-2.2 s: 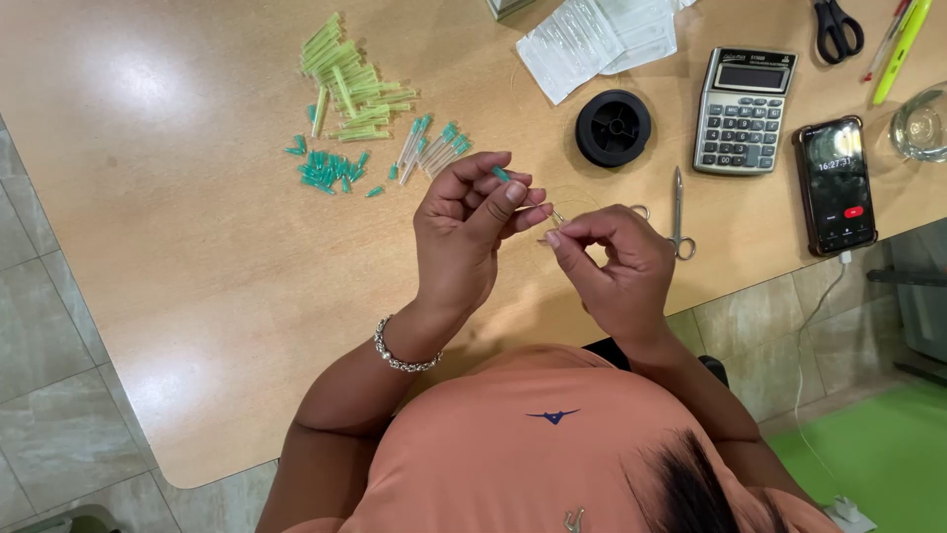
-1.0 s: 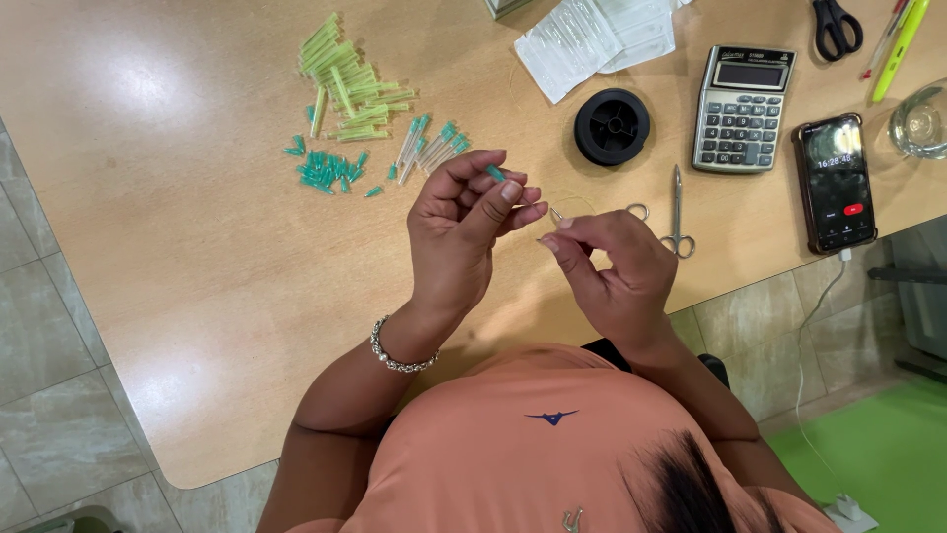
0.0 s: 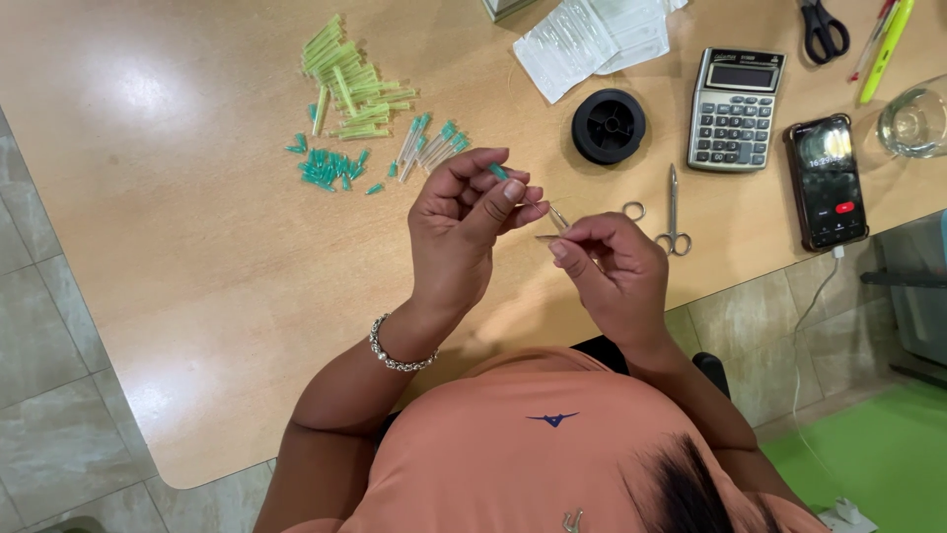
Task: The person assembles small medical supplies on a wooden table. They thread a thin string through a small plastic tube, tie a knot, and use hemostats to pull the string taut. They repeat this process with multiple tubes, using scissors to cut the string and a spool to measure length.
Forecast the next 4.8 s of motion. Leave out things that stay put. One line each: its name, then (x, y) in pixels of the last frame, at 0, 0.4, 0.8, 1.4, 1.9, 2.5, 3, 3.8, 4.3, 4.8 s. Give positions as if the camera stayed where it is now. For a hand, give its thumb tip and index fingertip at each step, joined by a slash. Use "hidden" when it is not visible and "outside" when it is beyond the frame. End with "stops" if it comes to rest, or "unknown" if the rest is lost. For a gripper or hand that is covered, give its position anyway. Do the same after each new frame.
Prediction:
needle with teal plastic hub: (500, 173) (505, 181) (516, 185) (526, 188) (570, 225) (551, 198) (553, 203) stops
thin yellow-green thread: (559, 213) (562, 213) (568, 211) (561, 222) (612, 212) (556, 284) (620, 166) (579, 169) (575, 171) (557, 190)
left hand: (515, 183)/(503, 153) (519, 192)/(507, 161) (530, 197)/(519, 166) (536, 202)/(513, 153) (569, 233)/(553, 166) (553, 212)/(551, 187) (554, 216)/(556, 193) stops
right hand: (560, 241)/(571, 235) (560, 243)/(577, 226) (554, 235)/(575, 223) (550, 249)/(593, 209) (652, 180)/(651, 198) (641, 166)/(644, 145) (730, 116)/(726, 116) (569, 176)/(572, 175) (612, 151)/(607, 151) (561, 184)/(559, 179)

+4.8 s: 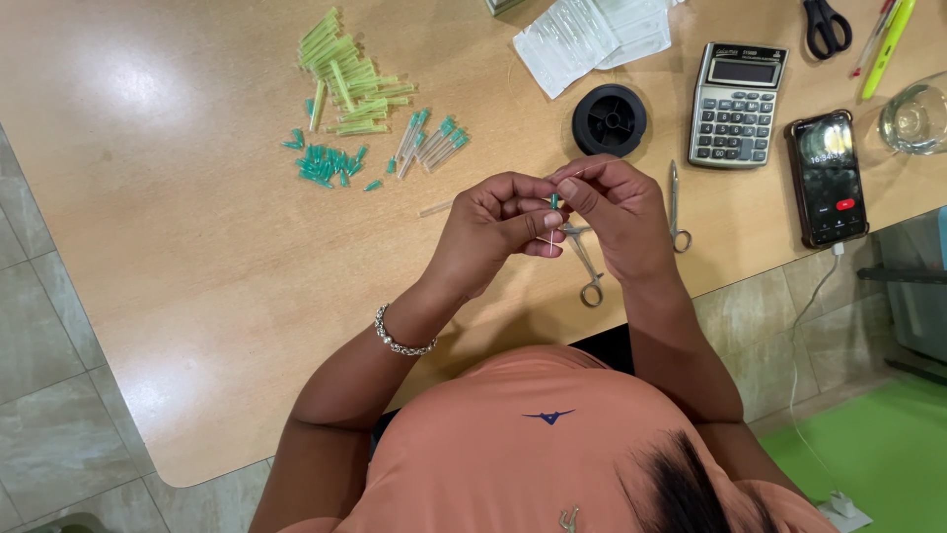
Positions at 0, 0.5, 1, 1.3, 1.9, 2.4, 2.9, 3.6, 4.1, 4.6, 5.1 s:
needle with teal plastic hub: (555, 204) (556, 206) (555, 205) (559, 207) (559, 209) (285, 106) (443, 146) (463, 150) (477, 152) (503, 156) (511, 180)
curved steel hemostat: (587, 243) (587, 243) (587, 243) (587, 243) (587, 243) (587, 243) (588, 242) (577, 248) (575, 252) (644, 245) (533, 233)
thin yellow-green thread: (558, 188) (562, 188) (561, 187) (563, 187) (564, 189) (375, 150) (516, 157) (530, 175) (531, 174) (543, 172) (550, 167)
left hand: (557, 217)/(555, 194) (559, 220)/(557, 196) (557, 220)/(559, 198) (557, 221)/(559, 201) (558, 225)/(562, 203) (285, 110)/(277, 93) (431, 157)/(425, 142) (453, 158)/(444, 145) (463, 160)/(458, 152) (494, 161)/(486, 156) (503, 183)/(495, 183)
right hand: (562, 182)/(560, 177) (571, 174)/(565, 175) (570, 172)/(564, 178) (570, 174)/(566, 182) (574, 172)/(568, 180) (583, 291)/(581, 255) (591, 289)/(597, 233) (612, 284)/(601, 248) (610, 283)/(606, 249) (602, 305)/(622, 241) (542, 300)/(514, 272)

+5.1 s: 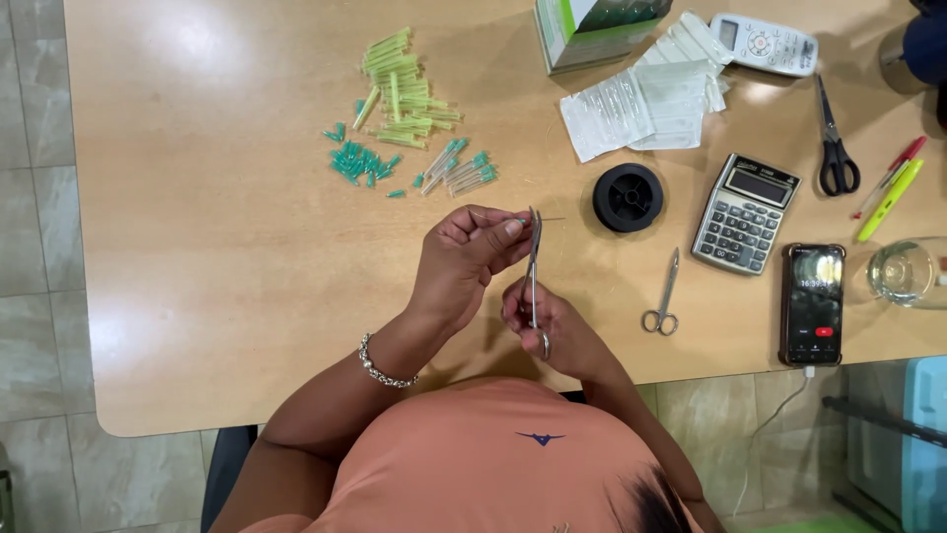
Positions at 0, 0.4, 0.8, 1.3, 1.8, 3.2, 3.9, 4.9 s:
needle with teal plastic hub: (527, 222) (531, 230) (530, 233) (530, 235) (537, 245) (512, 247) (561, 304) hidden
curved steel hemostat: (534, 277) (536, 273) (536, 276) (536, 279) (546, 288) (515, 320) stops
thin yellow-green thread: (565, 221) (569, 225) (568, 227) (567, 220) (567, 234) (559, 239) (605, 321) hidden
left hand: (519, 223)/(511, 220) (523, 230)/(515, 225) (526, 233)/(527, 232) (527, 238)/(528, 237) (530, 243)/(538, 250) (506, 248)/(511, 249) (560, 299)/(561, 309) (211, 174)/(213, 168)
right hand: (525, 342)/(504, 308) (514, 321)/(513, 314) (512, 322)/(514, 314) (513, 329)/(516, 321) (562, 360)/(526, 352) (534, 357)/(542, 318) (566, 312)/(577, 302) (854, 301)/(860, 307)

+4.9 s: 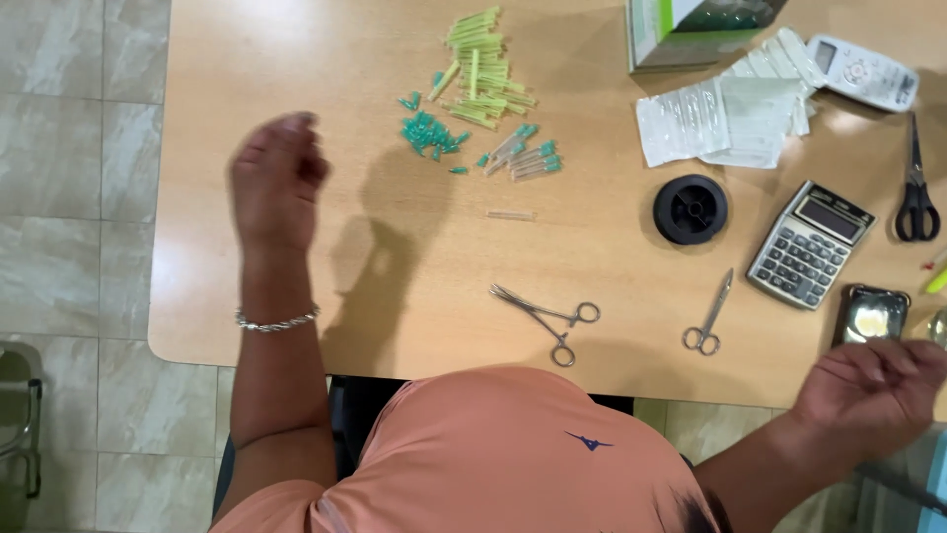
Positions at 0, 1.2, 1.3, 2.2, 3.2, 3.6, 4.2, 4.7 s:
thin yellow-green thread: hidden (570, 267) (571, 273) (564, 257) (564, 256) (558, 249) (561, 253) (564, 257)
left hand: (303, 122)/(305, 116) (561, 268)/(561, 266) (562, 271)/(563, 271) (548, 271)/(554, 262) (554, 304)/(561, 293) (554, 310)/(560, 299) (556, 319)/(562, 307) (556, 320)/(561, 308)
right hand: (924, 351)/(931, 358) (583, 272)/(588, 272) (581, 275)/(586, 278) (568, 336)/(574, 312) (582, 296)/(579, 279) (575, 289)/(572, 290) (579, 291)/(577, 292) (582, 290)/(580, 291)

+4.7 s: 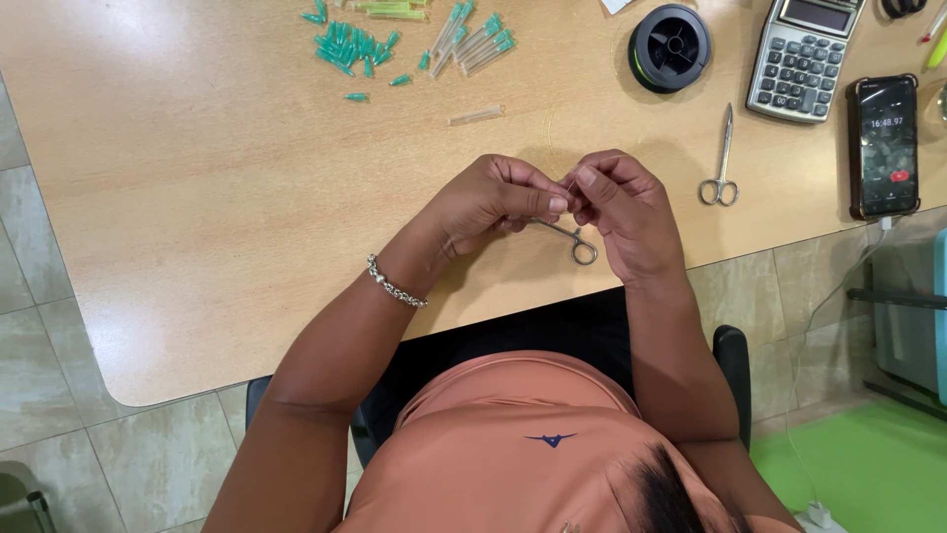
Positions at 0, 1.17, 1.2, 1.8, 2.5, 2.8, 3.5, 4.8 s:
curved steel hemostat: (564, 230) (564, 230) (564, 230) (564, 230) (564, 230) (556, 220) (578, 241) (599, 199)
thin yellow-green thread: (550, 136) (549, 134) (549, 134) (548, 135) (545, 132) (547, 124) (550, 105) (546, 106)
left hand: (565, 208)/(566, 195) (565, 209)/(565, 195) (565, 209)/(566, 195) (565, 213)/(566, 201) (559, 193)/(560, 180) (542, 160)/(544, 151) (528, 113)/(528, 104) (593, 171)/(597, 156)
right hand: (581, 170)/(579, 174) (584, 166)/(582, 174) (585, 166)/(582, 175) (585, 170)/(584, 179) (575, 212)/(584, 182) (582, 263)/(573, 224) (599, 263)/(609, 235) (634, 246)/(572, 244)

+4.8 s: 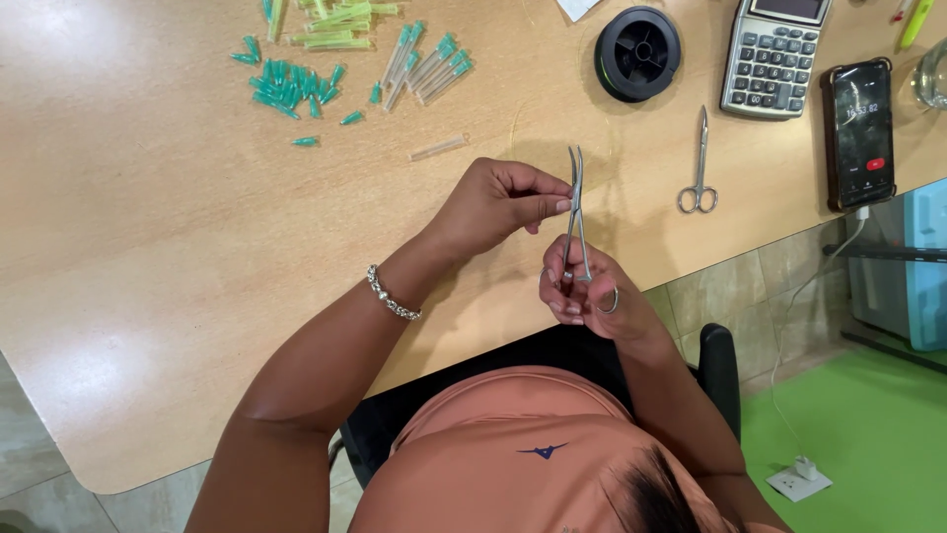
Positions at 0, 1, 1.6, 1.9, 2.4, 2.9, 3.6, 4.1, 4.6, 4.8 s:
right hand: (617, 286)/(554, 276) (641, 274)/(567, 289) (631, 278)/(566, 290) (621, 280)/(568, 292) (609, 275)/(569, 292) (642, 287)/(549, 291) (637, 270)/(557, 285) (633, 266)/(560, 284) (624, 267)/(558, 284) (620, 268)/(563, 285)

